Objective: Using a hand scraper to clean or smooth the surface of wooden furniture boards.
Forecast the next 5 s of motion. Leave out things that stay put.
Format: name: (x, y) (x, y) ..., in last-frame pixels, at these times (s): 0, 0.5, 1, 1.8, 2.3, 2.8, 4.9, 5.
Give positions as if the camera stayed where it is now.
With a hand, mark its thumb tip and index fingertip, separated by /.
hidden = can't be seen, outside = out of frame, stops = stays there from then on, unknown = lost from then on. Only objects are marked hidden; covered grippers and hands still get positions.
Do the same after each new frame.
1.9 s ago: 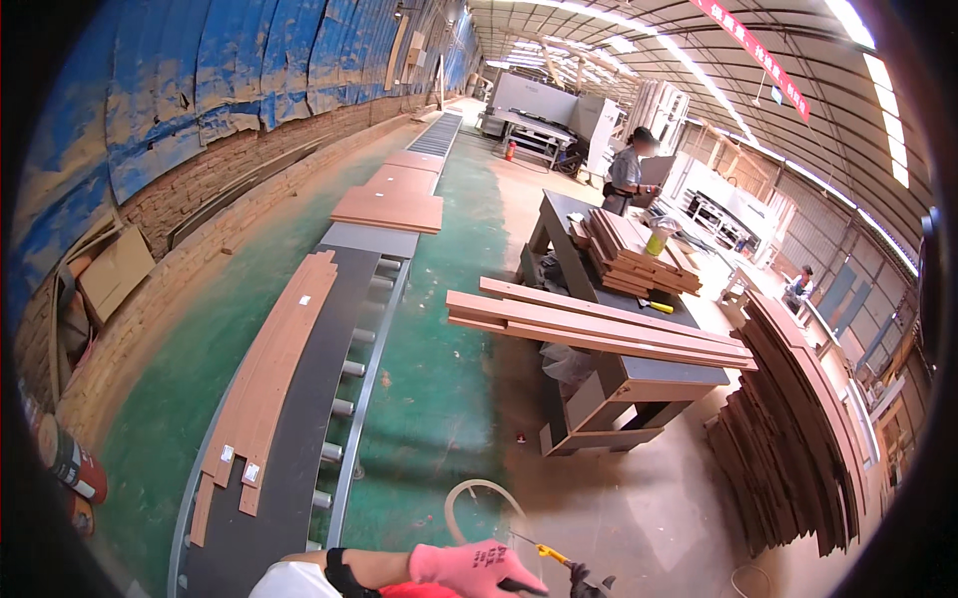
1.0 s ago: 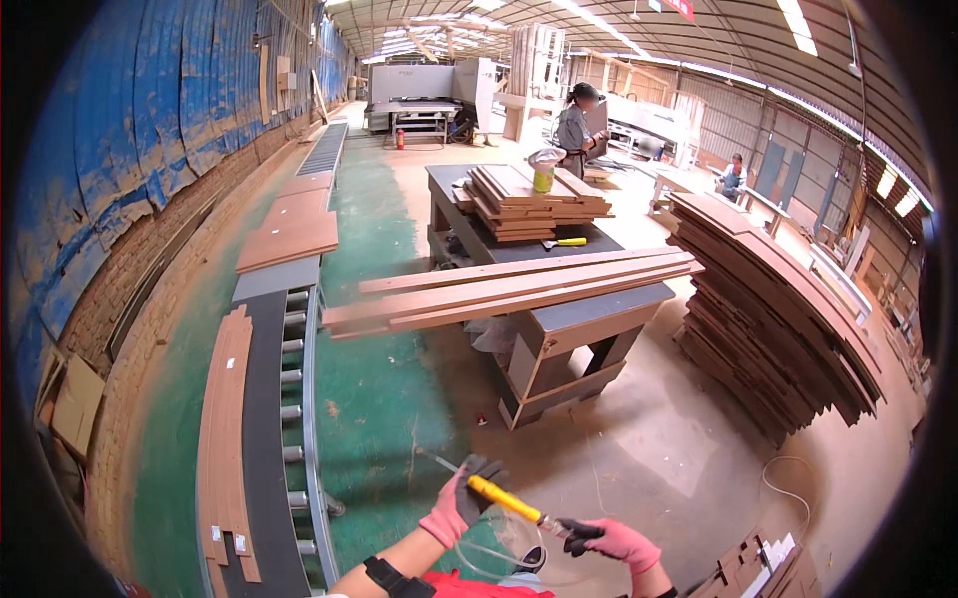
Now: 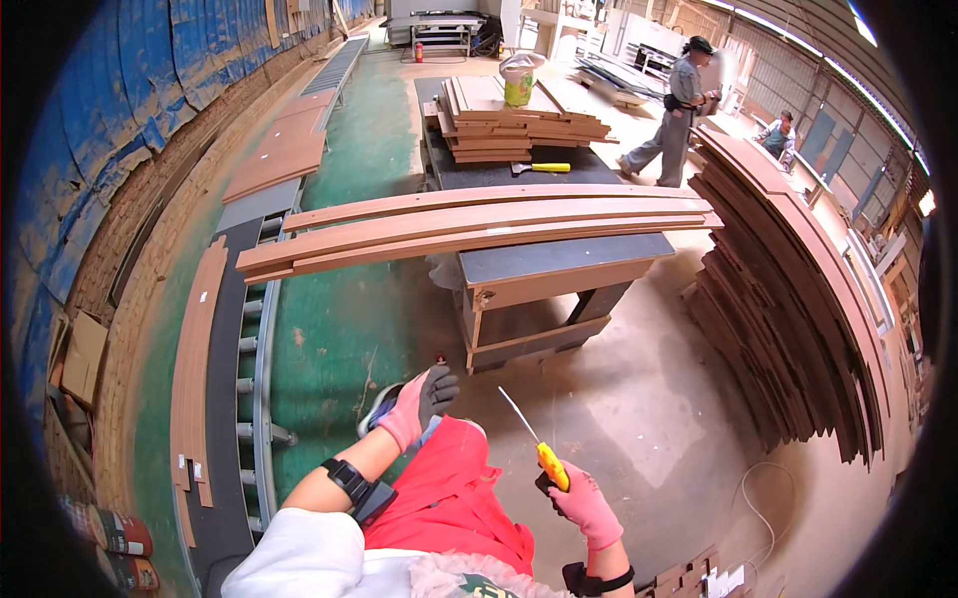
yellow air blow gun: (551, 463) (551, 349) (584, 280) (638, 242) (655, 236) (631, 200) (583, 189) (583, 190)
yellow-handled scraper: (542, 167) (542, 167) (542, 167) (542, 167) (547, 178) (542, 180) (433, 172) (433, 172)
left hand: (431, 369)/(447, 370) (479, 233)/(475, 215) (483, 248)/(486, 222) (542, 180)/(538, 162) (540, 184)/(537, 175) (538, 189)/(532, 184) (432, 183)/(423, 181) (430, 182)/(421, 179)
right hand: (547, 492)/(548, 468) (551, 358)/(547, 354) (582, 289)/(584, 288) (646, 245)/(643, 252) (662, 236)/(651, 240) (637, 203)/(633, 206) (590, 189)/(591, 198) (590, 190)/(591, 199)

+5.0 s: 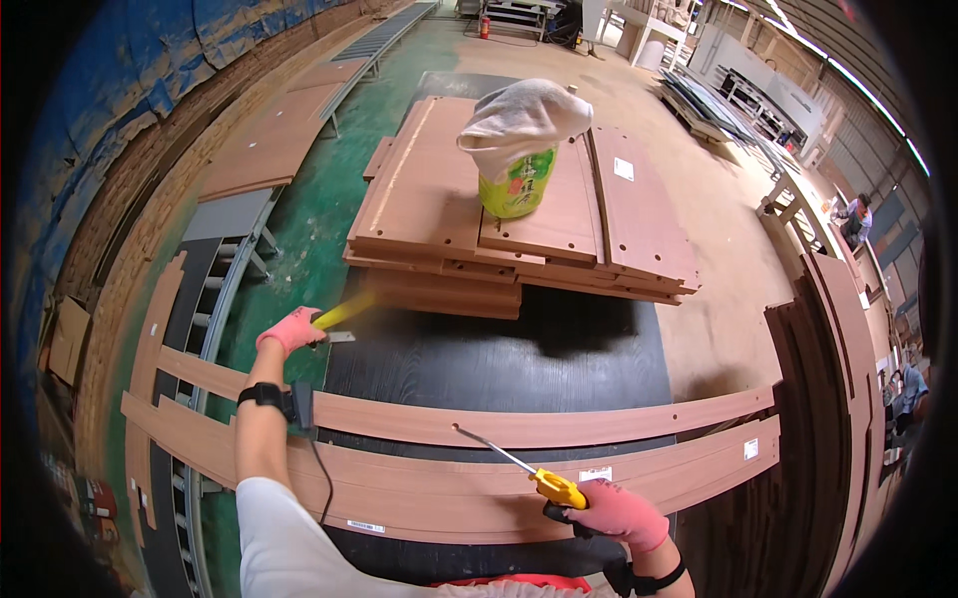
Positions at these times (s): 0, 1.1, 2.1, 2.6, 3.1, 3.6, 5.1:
yellow air blow gun: (557, 487) (609, 452) (606, 544) (680, 504) (761, 446) (605, 473) (736, 521)
yellow-handled scraper: (332, 317) (434, 146) (444, 184) stops
long narrow wooden strip: (472, 429) (472, 429) (499, 412) (509, 389) (517, 392) (492, 396) (491, 332)
long narrow wooden strip: (457, 483) (457, 483) (457, 483) (457, 483) (457, 483) (457, 483) (537, 471)
left hand: (323, 341)/(320, 318) (424, 179)/(410, 166) (472, 454)/(482, 418) (468, 395)/(467, 387) (422, 428)/(428, 375) (441, 425)/(439, 382) (453, 523)/(458, 471)
right hand: (561, 512)/(564, 503) (612, 482)/(611, 450) (614, 568)/(611, 556) (674, 526)/(677, 519) (743, 461)/(740, 470) (613, 501)/(612, 493) (721, 541)/(717, 547)

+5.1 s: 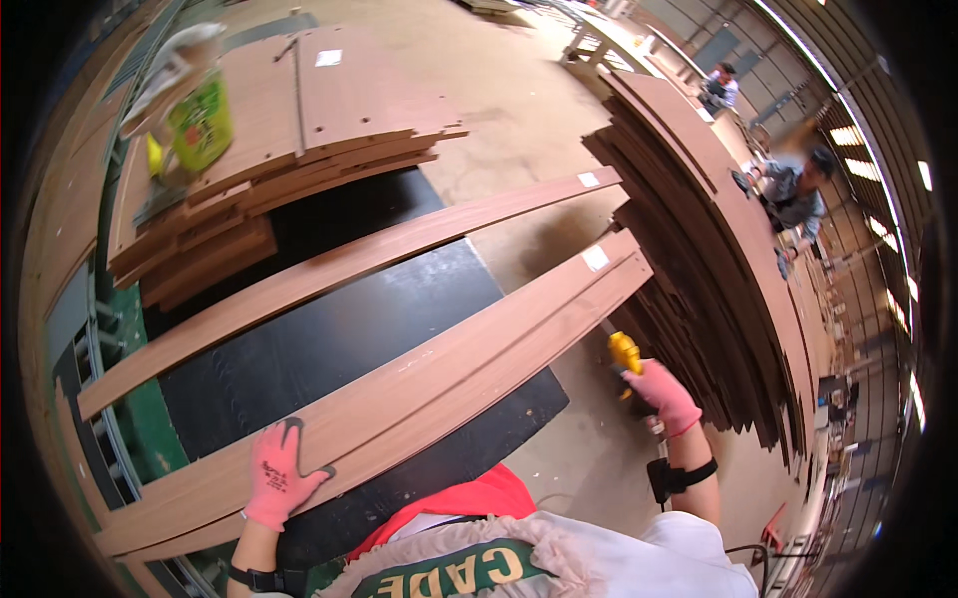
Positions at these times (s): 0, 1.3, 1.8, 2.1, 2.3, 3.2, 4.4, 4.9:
yellow air blow gun: (624, 351) (300, 438) (426, 380) (513, 373) (588, 356) (495, 447) (396, 426) (570, 349)
long narrow wooden strip: (392, 386) (256, 378) (258, 345) (282, 328) (320, 310) stops
long narrow wooden strip: hidden (205, 483) (205, 483) (205, 483) (346, 410) (364, 390) (231, 398) (339, 349)
left hand: (326, 477)/(296, 426) (331, 369)/(307, 334) (335, 339)/(316, 300) (311, 332)/(294, 297) (335, 438)/(317, 394) (320, 450)/(298, 402) (278, 336)/(274, 340) (286, 386)/(281, 363)
right hand: (619, 379)/(620, 385) (325, 466)/(306, 433) (443, 413)/(447, 397) (527, 400)/(530, 393) (581, 384)/(586, 384) (516, 469)/(509, 457) (415, 454)/(399, 426) (563, 375)/(569, 379)

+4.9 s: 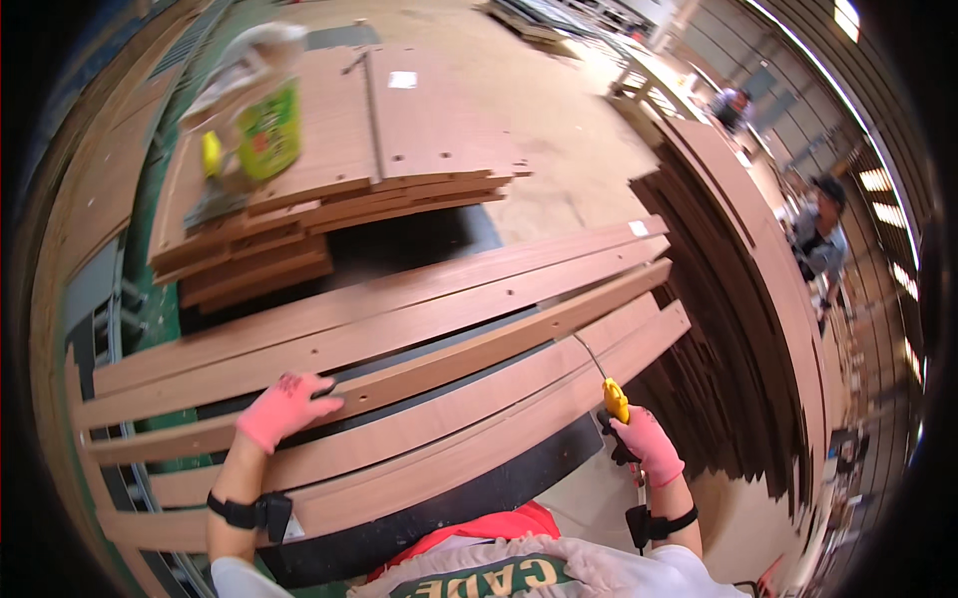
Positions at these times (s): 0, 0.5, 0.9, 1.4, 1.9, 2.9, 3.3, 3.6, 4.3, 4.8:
yellow air blow gun: (615, 399) (576, 425) (599, 422) (680, 353) (616, 386) (586, 418) (627, 417) (524, 468) (613, 386) (554, 444)
long narrow wooden strip: (397, 383) (417, 392) (450, 357) (449, 334) (391, 326) (401, 275) (329, 293) stops
shorter narrow wooden strip: (427, 420) (427, 420) (427, 420) (427, 420) (427, 420) (427, 420) (427, 420) (380, 424) (372, 394) (335, 406)
left hand: (332, 409)/(326, 385) (346, 465)/(338, 420) (319, 429)/(312, 405) (308, 424)/(286, 372) (300, 396)/(286, 347) (301, 337)/(295, 290) (326, 414)/(315, 377) (320, 471)/(294, 421) (364, 433)/(339, 386) (338, 432)/(313, 386)
right hand: (607, 423)/(611, 427) (574, 448)/(576, 446) (596, 443)/(595, 446) (667, 369)/(662, 381) (611, 409)/(605, 411) (584, 443)/(582, 448) (622, 442)/(625, 452) (539, 488)/(537, 476) (604, 412)/(606, 410) (556, 473)/(556, 457)

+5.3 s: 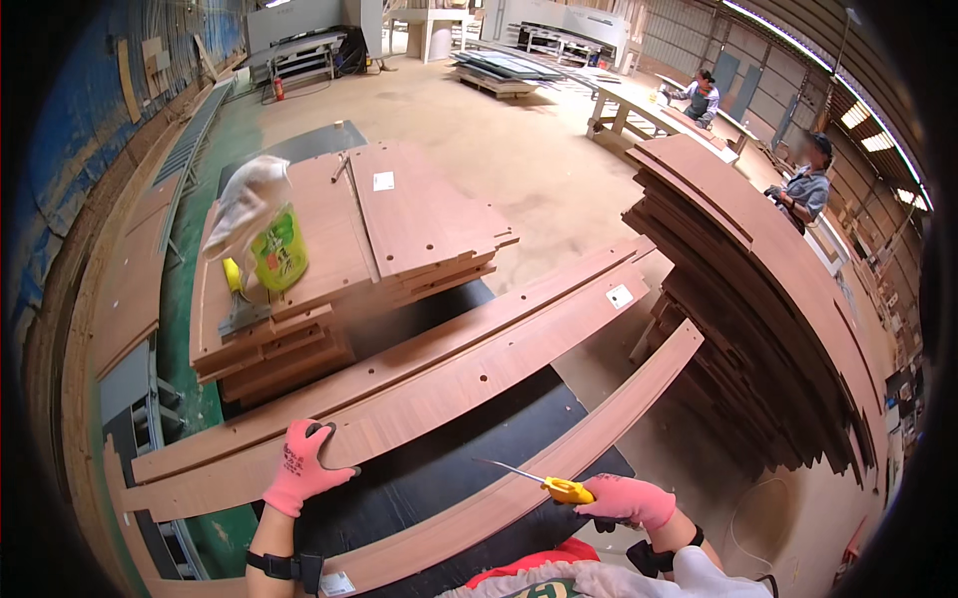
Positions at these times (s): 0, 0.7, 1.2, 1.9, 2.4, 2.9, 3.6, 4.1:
yellow air blow gun: (566, 490) (571, 488) (696, 455) (485, 559) (405, 565) (375, 549) (657, 461) (644, 476)
shorter narrow wooden strip: (419, 407) (415, 385) (295, 436) stops
narrow wooden strip with holes: (494, 505) (494, 505) (520, 485) (367, 527) (351, 514) (346, 507) (422, 462) (412, 370)
left hand: (352, 475)/(329, 434) (326, 453)/(299, 415) (417, 574)/(397, 532) (401, 517)/(389, 508) (422, 510)/(396, 477) (403, 504)/(383, 468) (378, 515)/(352, 478) (333, 439)/(313, 400)
right hand: (574, 510)/(581, 504) (579, 508)/(583, 504) (679, 480)/(685, 490) (506, 577)/(487, 558) (424, 581)/(421, 561) (392, 569)/(404, 548) (652, 481)/(656, 483) (635, 494)/(641, 504)

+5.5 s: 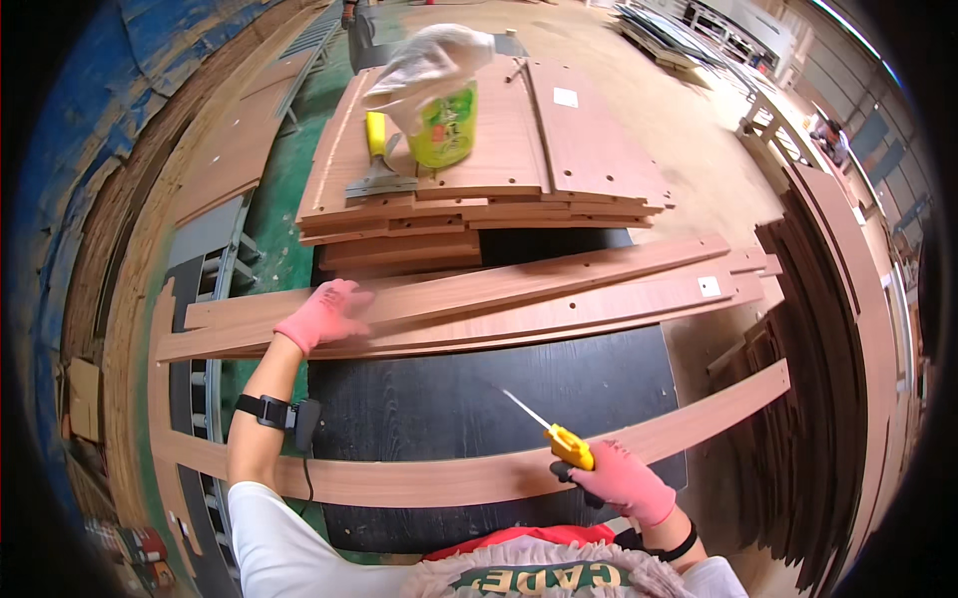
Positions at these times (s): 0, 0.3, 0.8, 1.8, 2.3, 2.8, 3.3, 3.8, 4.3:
yellow air blow gun: (569, 446) (580, 452) (578, 453) (755, 408) (707, 416) (701, 468) (682, 491) (678, 481) (650, 452)
shorter narrow wooden strip: (486, 323) (486, 323) (486, 323) (522, 297) (515, 300) (556, 306) (535, 314) stops
narrow wooden strip with holes: (449, 295) (438, 293) (461, 286) (499, 239) (499, 239) (499, 239) (499, 239) (466, 273) (497, 290)
left hand: (368, 335)/(370, 296) (377, 329)/(380, 296) (386, 306)/(367, 275) (454, 352)/(449, 312) (460, 357)/(457, 319) (707, 312)/(711, 291) (697, 350)/(693, 343) (423, 282)/(407, 263) (459, 315)/(463, 290)
right hand: (574, 468)/(583, 462) (582, 478)/(578, 464) (574, 475)/(590, 470) (742, 423)/(739, 435) (697, 433)/(698, 442) (698, 481)/(690, 482) (680, 501)/(677, 487) (676, 500)/(675, 491) (649, 472)/(647, 460)

